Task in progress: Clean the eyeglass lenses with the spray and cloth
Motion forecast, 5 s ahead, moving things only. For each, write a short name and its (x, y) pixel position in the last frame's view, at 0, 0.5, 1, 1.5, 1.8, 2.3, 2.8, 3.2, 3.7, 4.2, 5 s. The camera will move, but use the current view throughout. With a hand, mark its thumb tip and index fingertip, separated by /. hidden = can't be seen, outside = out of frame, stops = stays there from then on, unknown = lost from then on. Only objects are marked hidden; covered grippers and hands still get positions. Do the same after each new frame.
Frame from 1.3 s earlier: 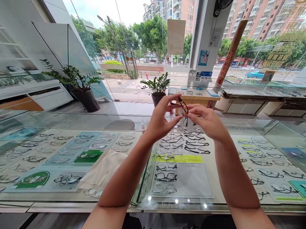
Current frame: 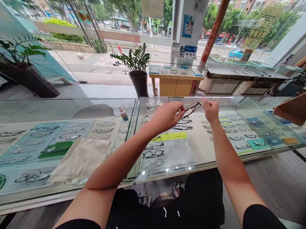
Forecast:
black-framed eyeglasses: (191, 109) (186, 123) (181, 122) (180, 120) (181, 120) (186, 120) stops
left hand: (183, 113)/(182, 115) (182, 135)/(180, 139) (181, 136)/(180, 139) (181, 132)/(179, 135) (181, 130)/(179, 134) (180, 117)/(178, 118) (176, 108)/(175, 107) (175, 107)/(175, 106) (177, 112)/(176, 110) (177, 109)/(176, 109) (178, 114)/(177, 113)
right hand: (202, 97)/(210, 109) (185, 122)/(185, 122) (181, 125)/(182, 126) (181, 122)/(181, 124) (183, 119)/(182, 121) (187, 115)/(186, 117) (181, 121)/(181, 122) stops

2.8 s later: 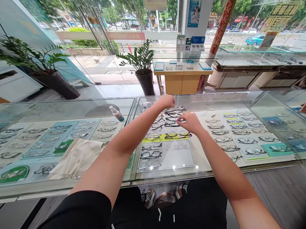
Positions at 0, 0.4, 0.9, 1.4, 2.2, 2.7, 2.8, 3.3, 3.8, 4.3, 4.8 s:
black round eyeglasses with tag: hidden hidden hidden hidden hidden (173, 119) (173, 119) (173, 118) (172, 111) (140, 125) (148, 122)
left hand: (173, 107)/(173, 106) (174, 106)/(174, 105) (175, 112)/(175, 110) (175, 108)/(175, 108) (176, 114)/(175, 113) (178, 115)/(178, 115) (178, 117)/(178, 117) (176, 118)/(176, 118) (168, 107)/(166, 111) (146, 123)/(147, 132) (146, 125)/(150, 130)
right hand: (178, 122)/(178, 123) (177, 122)/(177, 124) (178, 122)/(177, 124) (178, 122)/(176, 124) (178, 122)/(177, 125) (178, 122)/(177, 124) (178, 122)/(177, 124) (178, 123)/(177, 125) (179, 121)/(180, 122) (148, 123)/(150, 123) (150, 124)/(153, 124)

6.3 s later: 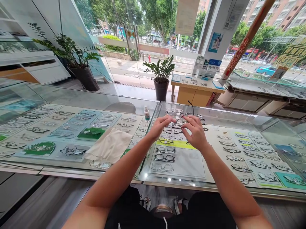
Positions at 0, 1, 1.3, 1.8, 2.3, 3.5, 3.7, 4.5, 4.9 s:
black round eyeglasses with tag: (181, 121) (185, 119) (193, 117) (197, 123) (185, 128) (191, 123) stops
small spray bottle: (147, 113) (147, 113) (147, 113) (158, 118) (165, 127) (158, 117) (141, 112) (140, 114) (140, 114)
left hand: (172, 118)/(176, 123) (148, 108)/(148, 109) (152, 115)/(147, 111) (157, 106)/(161, 122) (164, 113)/(164, 132) (163, 112)/(161, 121) (147, 113)/(145, 111) (140, 113)/(127, 110) (125, 130)/(124, 127)
right hand: (183, 128)/(181, 129) (188, 124)/(188, 126) (196, 120)/(197, 121) (195, 124)/(197, 124) (183, 129)/(183, 130) (191, 122)/(191, 124) stops

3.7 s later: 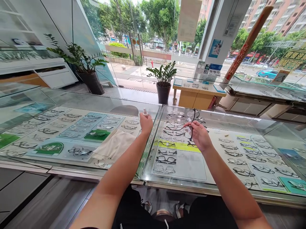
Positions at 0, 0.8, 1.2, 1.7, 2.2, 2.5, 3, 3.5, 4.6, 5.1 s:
black round eyeglasses with tag: (192, 125) (192, 125) (192, 125) (190, 126) (194, 125) (198, 122) (191, 125) (187, 127) stops
beige cleaning cloth: (113, 145) (113, 145) (113, 145) (119, 152) (145, 140) (163, 131) (183, 126) stops
left hand: (150, 116)/(148, 114) (143, 116)/(132, 113) (130, 131)/(128, 129) (133, 143)/(134, 140) (139, 120)/(135, 116) (163, 102)/(156, 104) (182, 113)/(176, 117) (185, 119)/(179, 116) (188, 124)/(185, 122) (185, 122)/(186, 120)
right hand: (192, 124)/(192, 125) (192, 125)/(192, 125) (193, 125)/(192, 125) (190, 126)/(190, 126) (193, 124)/(192, 125) (198, 121)/(197, 122) (191, 125)/(190, 127) (186, 128)/(185, 130) (187, 128)/(184, 131) (189, 127)/(186, 130)

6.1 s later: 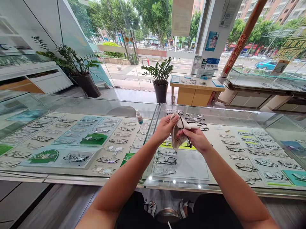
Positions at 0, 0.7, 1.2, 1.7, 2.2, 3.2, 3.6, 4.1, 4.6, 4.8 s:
black round eyeglasses with tag: (184, 128) (186, 128) (185, 128) (185, 128) (197, 119) (193, 121) (190, 122) (187, 118) (182, 113) (186, 117)
beige cleaning cloth: (178, 130) (177, 131) (177, 131) (179, 131) (186, 136) (185, 138) (182, 138) (180, 137) (179, 132) (181, 132)
left hand: (180, 117)/(179, 125) (180, 117)/(180, 123) (179, 117)/(180, 124) (178, 114)/(180, 123) (188, 122)/(192, 131) (189, 126)/(193, 125) (187, 122)/(190, 125) (188, 123)/(187, 124) (184, 119)/(182, 120) (187, 122)/(184, 125)
right hand: (183, 129)/(181, 133) (185, 128)/(183, 132) (185, 129)/(181, 132) (185, 129)/(183, 132) (197, 119)/(194, 120) (193, 121)/(193, 122) (189, 124)/(190, 123) (187, 123)/(187, 122) (191, 122)/(187, 127) (195, 119)/(188, 129)

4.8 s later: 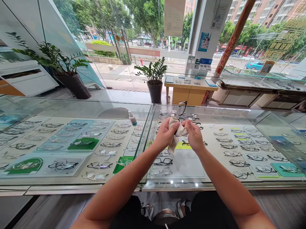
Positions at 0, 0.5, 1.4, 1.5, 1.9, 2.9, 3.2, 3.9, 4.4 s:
black round eyeglasses with tag: (180, 117) (186, 120) (183, 121) (185, 120) (183, 121) (185, 121) (183, 122) stops
beige cleaning cloth: (175, 133) (177, 138) (177, 138) (177, 137) (175, 138) stops
left hand: (181, 122)/(178, 125) (184, 129)/(186, 126) (181, 122)/(184, 125) (181, 125)/(185, 124) (181, 123)/(183, 124) (184, 132)/(187, 127) (181, 123)/(185, 126) (180, 126)/(182, 131) (181, 124)/(181, 130)
right hand: (189, 120)/(183, 129) (186, 120)/(183, 121) (184, 123)/(183, 123) (185, 121)/(185, 122) (183, 123)/(183, 124) (186, 121)/(186, 122) (184, 123)/(183, 123) stops

